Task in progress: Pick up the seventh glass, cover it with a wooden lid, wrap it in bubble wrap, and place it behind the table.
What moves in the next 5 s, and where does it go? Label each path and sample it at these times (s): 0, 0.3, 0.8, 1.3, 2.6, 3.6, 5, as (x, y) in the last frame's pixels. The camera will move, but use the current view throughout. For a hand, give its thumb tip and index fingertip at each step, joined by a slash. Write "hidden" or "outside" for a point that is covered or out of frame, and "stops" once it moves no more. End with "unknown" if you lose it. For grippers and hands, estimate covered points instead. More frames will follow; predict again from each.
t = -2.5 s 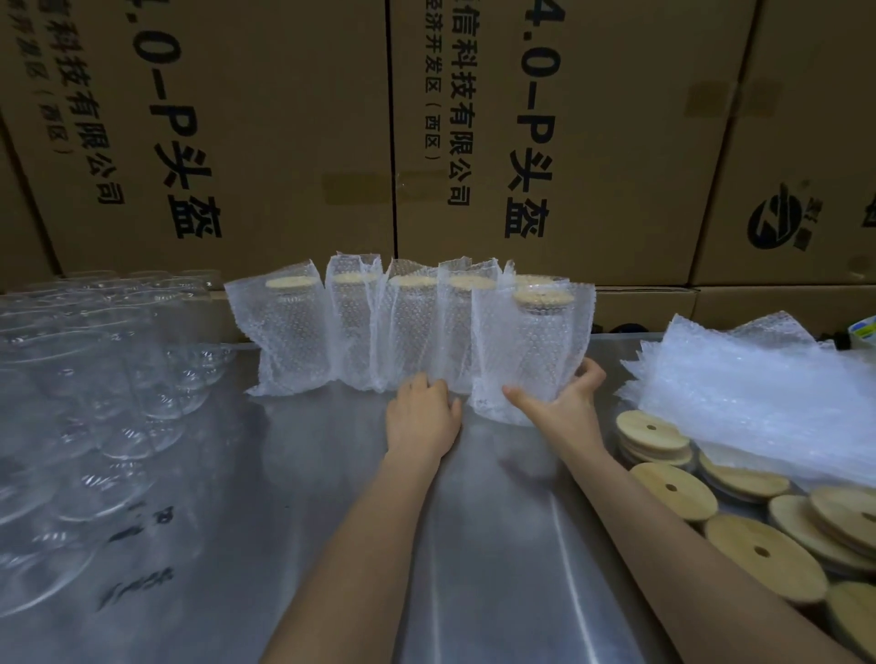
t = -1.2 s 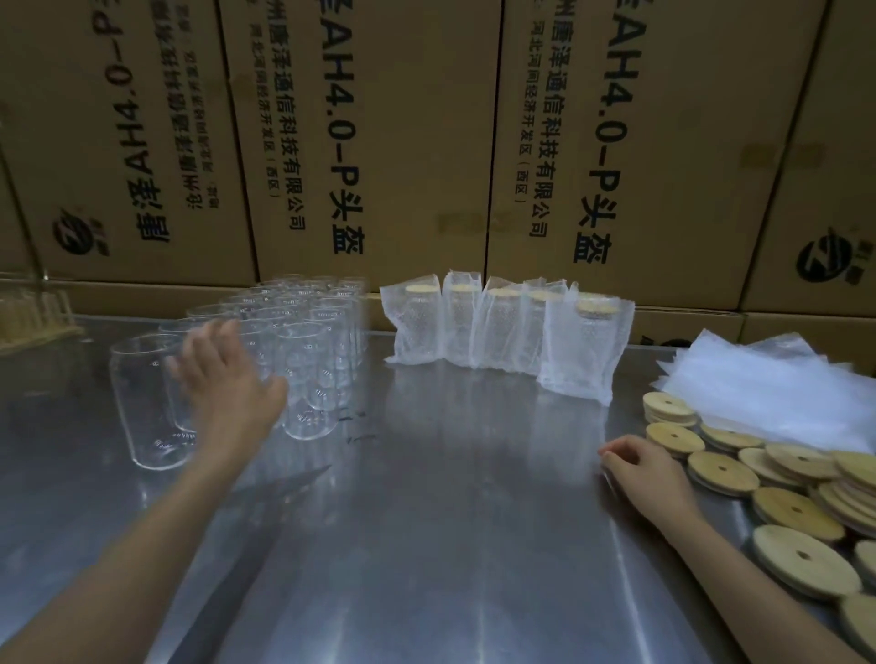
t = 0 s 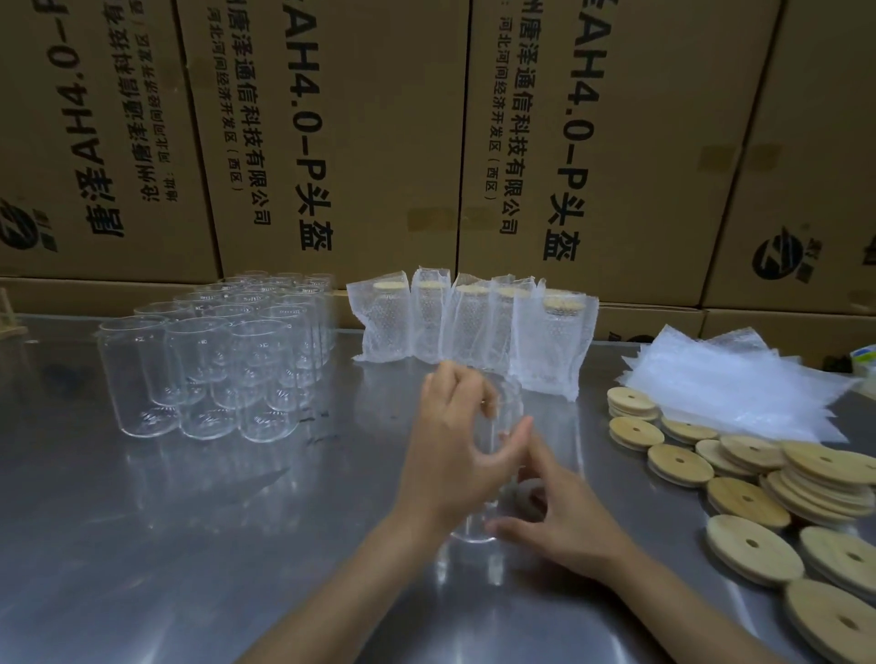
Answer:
clear drinking glass: (482, 461) (522, 435) (523, 440) (525, 443) (532, 446) (536, 444) (526, 442)
round wooden lid: (680, 464) (680, 464) (639, 463) (599, 461) (532, 375) (540, 371) (544, 370)
bubble wrap pouch: hidden hidden hidden hidden hidden (719, 386) (519, 307)
left hand: (529, 417)/(495, 408) (560, 490)/(511, 410) (555, 493)/(512, 432) (556, 493)/(513, 433) (563, 488)/(522, 432) (565, 492)/(525, 436) (568, 485)/(514, 413)
right hand: (480, 529)/(495, 435) (507, 508)/(521, 419) (622, 470)/(665, 442) (582, 465)/(597, 454) (522, 394)/(511, 361) (634, 404)/(640, 388) (510, 342)/(505, 341)

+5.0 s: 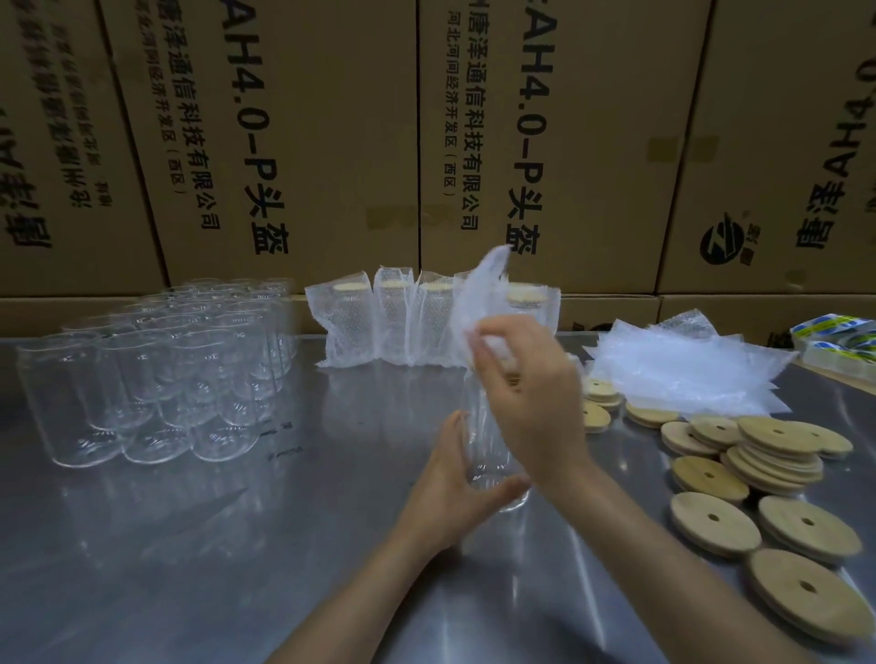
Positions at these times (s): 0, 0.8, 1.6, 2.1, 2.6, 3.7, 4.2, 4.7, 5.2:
clear drinking glass: (495, 438) (491, 434) (541, 421) (525, 419) (509, 434) (487, 444) (497, 436) (499, 446) (499, 443)
round wooden lid: (509, 364) (491, 358) (606, 388) (597, 422) (581, 435) (556, 455) (578, 447) (569, 454) (568, 454)
bubble wrap pouch: (479, 301) (375, 422) (373, 446) (377, 453) (400, 442) (403, 425) (459, 423) (478, 433) (491, 433)
left hand: (539, 478)/(483, 410) (463, 420)/(426, 358) (455, 472)/(433, 446) (448, 459)/(459, 440) (442, 418)/(459, 405) (519, 441)/(518, 437) (373, 374)/(341, 371) (438, 408)/(442, 400) (453, 411)/(457, 402)
right hand: (473, 337)/(467, 337) (461, 399)/(464, 402) (553, 387)/(609, 379) (581, 390)/(577, 391) (555, 397)/(560, 400) (528, 404)/(515, 413) (556, 404)/(541, 421) (548, 414)/(526, 424) (546, 409)/(529, 423)

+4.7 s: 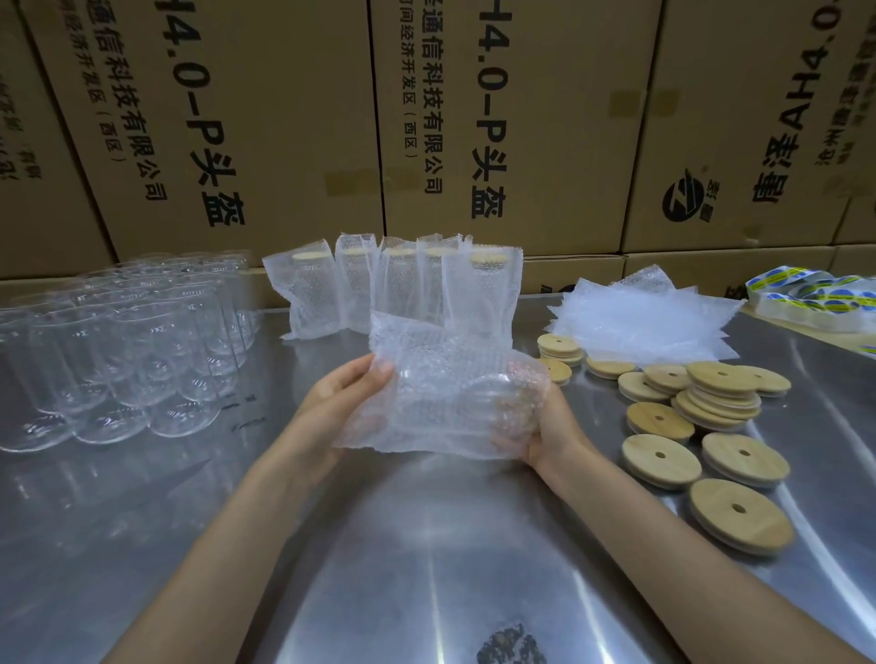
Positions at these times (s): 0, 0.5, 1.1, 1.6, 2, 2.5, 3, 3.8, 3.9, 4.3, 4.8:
clear drinking glass: (458, 401) (457, 397) (456, 382) (446, 371) (423, 320) (487, 373) (493, 395) (455, 407) (453, 403) (413, 337) (437, 312)
round wooden lid: (524, 404) (522, 403) (530, 377) (518, 353) (476, 275) (547, 333) (510, 313) (450, 324) (447, 325) (406, 288) (439, 266)
bubble wrap pouch: (438, 390) (448, 389) (449, 386) (437, 380) (422, 326) (476, 382) (486, 397) (436, 406) (435, 402) (412, 330) (432, 310)
left hand: (394, 367)/(400, 360) (407, 367)/(416, 361) (399, 367)/(418, 363) (386, 359)/(418, 350) (354, 330)/(390, 316) (472, 390)/(438, 361) (500, 438)/(487, 379) (492, 466)/(479, 383) (490, 446)/(469, 383) (459, 352)/(415, 323) (454, 276)/(406, 248)
right hand: (507, 369)/(485, 379) (504, 363)/(484, 376) (518, 366)/(490, 373) (509, 369)/(491, 370) (540, 343)/(486, 369) (499, 343)/(458, 348) (476, 354)/(485, 325) (438, 404)/(441, 345) (432, 403)/(443, 341) (439, 376)/(459, 335) (414, 361)/(463, 318)

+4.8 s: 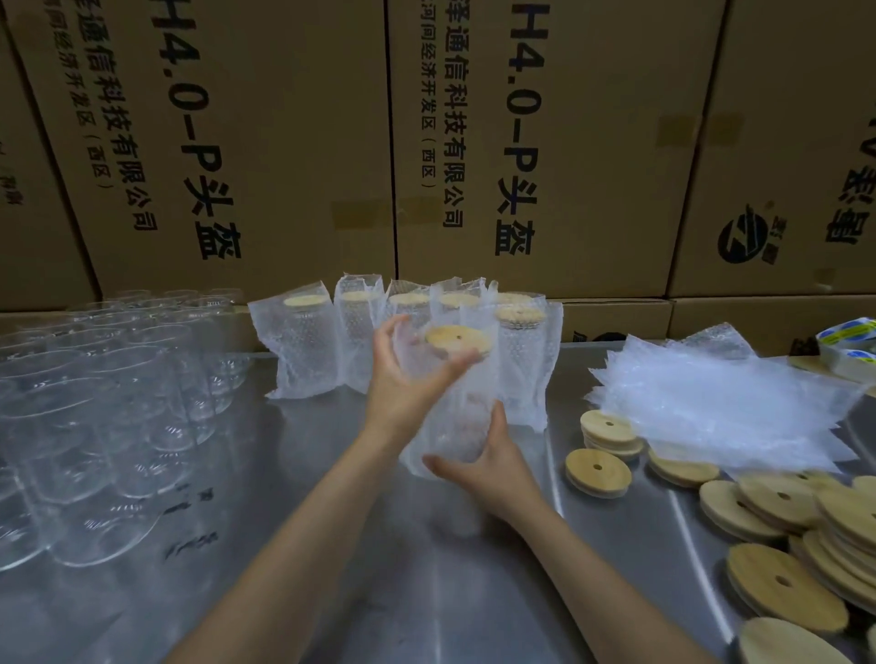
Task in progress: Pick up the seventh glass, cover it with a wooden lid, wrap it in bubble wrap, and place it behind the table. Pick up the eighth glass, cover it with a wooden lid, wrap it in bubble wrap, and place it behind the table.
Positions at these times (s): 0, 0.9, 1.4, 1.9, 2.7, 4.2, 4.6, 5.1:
bubble-wrapped glass with wooden lid: (523, 360) (516, 360) (520, 355) (521, 363) (557, 466) stops
clear drinking glass: (453, 398) (429, 372) (463, 363) (457, 366) (459, 376) stops
round wooden lid: (457, 340) (419, 325) (463, 316) stops
bubble wrap pouch: (446, 397) (432, 370) (461, 361) (456, 363) (455, 372) stops
clear drinking glass: (75, 472) (75, 472) (75, 472) (75, 472) (75, 472) (487, 527) (489, 509) (488, 491)
left hand: (478, 353)/(414, 308) (466, 383)/(406, 366) (491, 380)/(439, 360) (492, 386)/(420, 363) (424, 552)/(410, 528) (513, 582)/(510, 474) (550, 633)/(444, 497) (507, 606)/(435, 516)
right hand: (419, 458)/(486, 389) (505, 411)/(551, 374) (515, 398)/(551, 356) (503, 407)/(554, 365) (530, 559)/(513, 567) (428, 651)/(485, 488) outside/(501, 491) (569, 553)/(575, 486)

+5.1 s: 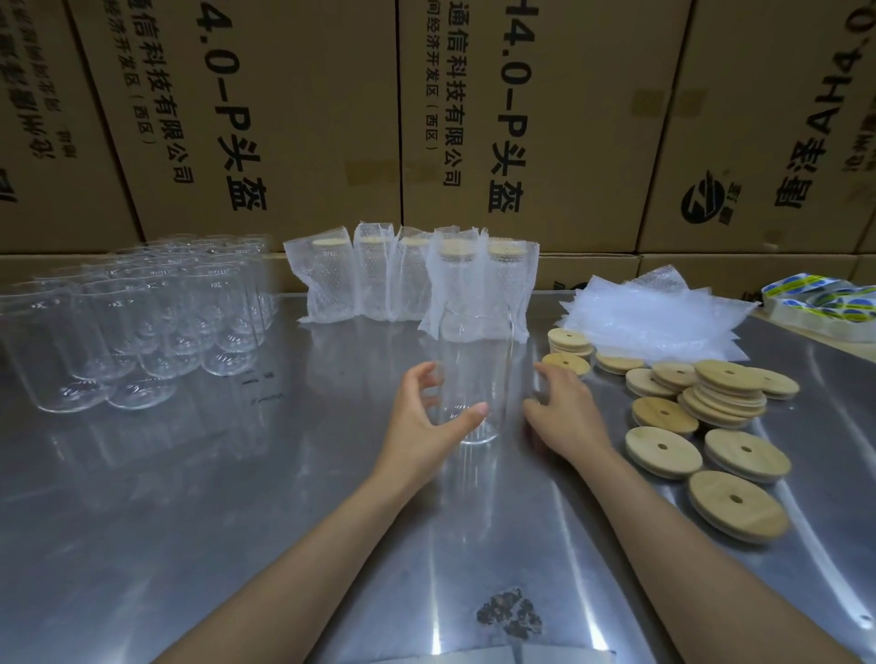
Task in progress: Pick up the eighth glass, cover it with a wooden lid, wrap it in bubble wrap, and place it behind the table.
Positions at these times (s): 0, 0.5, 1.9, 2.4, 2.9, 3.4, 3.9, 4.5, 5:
clear drinking glass: (475, 376) (477, 377) (482, 377) (478, 378) (489, 375) (492, 375) (495, 375) (510, 329) (510, 329)
round wooden lid: (565, 364) (554, 365) (480, 306) (480, 309) (495, 304) stops
bubble wrap pouch: hidden hidden hidden hidden (645, 314) (642, 312) (588, 272) (396, 321) (392, 360)
left hand: (483, 407)/(439, 362) (489, 416)/(443, 366) (495, 416)/(456, 370) (496, 416)/(455, 371) (502, 413)/(465, 367) (503, 412)/(472, 366) (503, 413)/(471, 366) (366, 310)/(409, 316) (372, 381)/(343, 348)
right hand: (528, 400)/(536, 364) (535, 376)/(554, 356) (461, 323)/(462, 298) (461, 321)/(460, 300) (586, 345)/(597, 326) (598, 346)/(604, 344) (601, 278)/(601, 283) (452, 373)/(419, 368) (473, 357)/(513, 291)

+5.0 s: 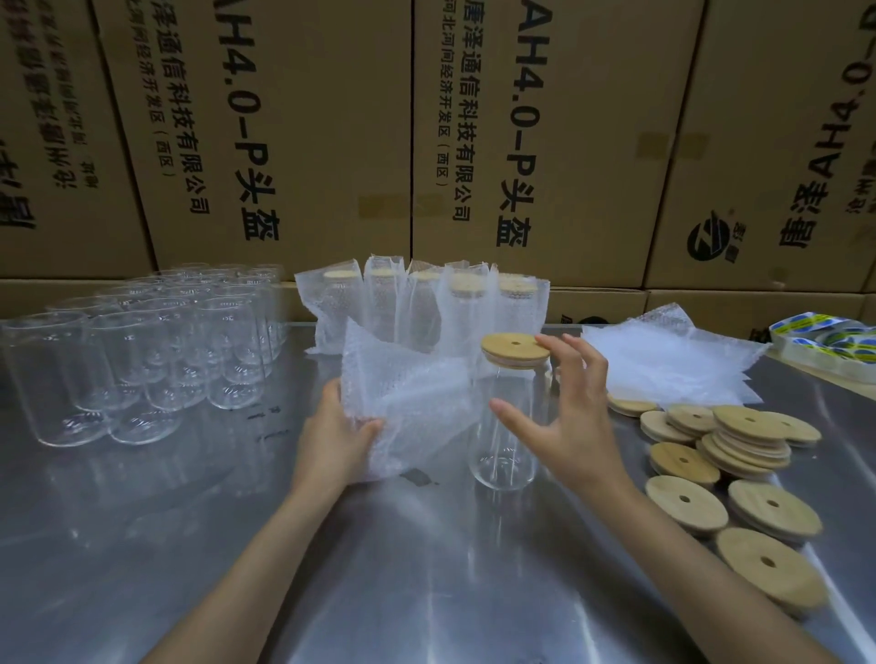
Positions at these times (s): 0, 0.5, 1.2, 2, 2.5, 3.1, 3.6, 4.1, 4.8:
clear drinking glass: (508, 418) (533, 409) (489, 414) (448, 431) (460, 424) (477, 425) (454, 370) (501, 392) (498, 438)
round wooden lid: (516, 348) (574, 347) (558, 411) (525, 434) (541, 428) (543, 427) (508, 340) (560, 358) (503, 355)
bubble wrap pouch: (404, 400) (386, 434) (361, 435) (393, 430) (434, 424) (467, 422) (455, 377) (494, 402) (488, 435)
left hand: (381, 420)/(353, 385) (456, 442)/(452, 427) (413, 448)/(421, 455) (510, 426)/(518, 407) (357, 372)/(372, 408) (424, 390)/(423, 383) (390, 363)/(421, 364) (485, 415)/(442, 390) (515, 471)/(518, 396)
right hand: (489, 401)/(529, 335) (536, 369)/(586, 342) (526, 397)/(523, 394) (488, 420)/(464, 421) (510, 405)/(498, 399) (506, 394)/(480, 390) (583, 363)/(542, 393) (506, 377)/(463, 380) (482, 414)/(477, 362)

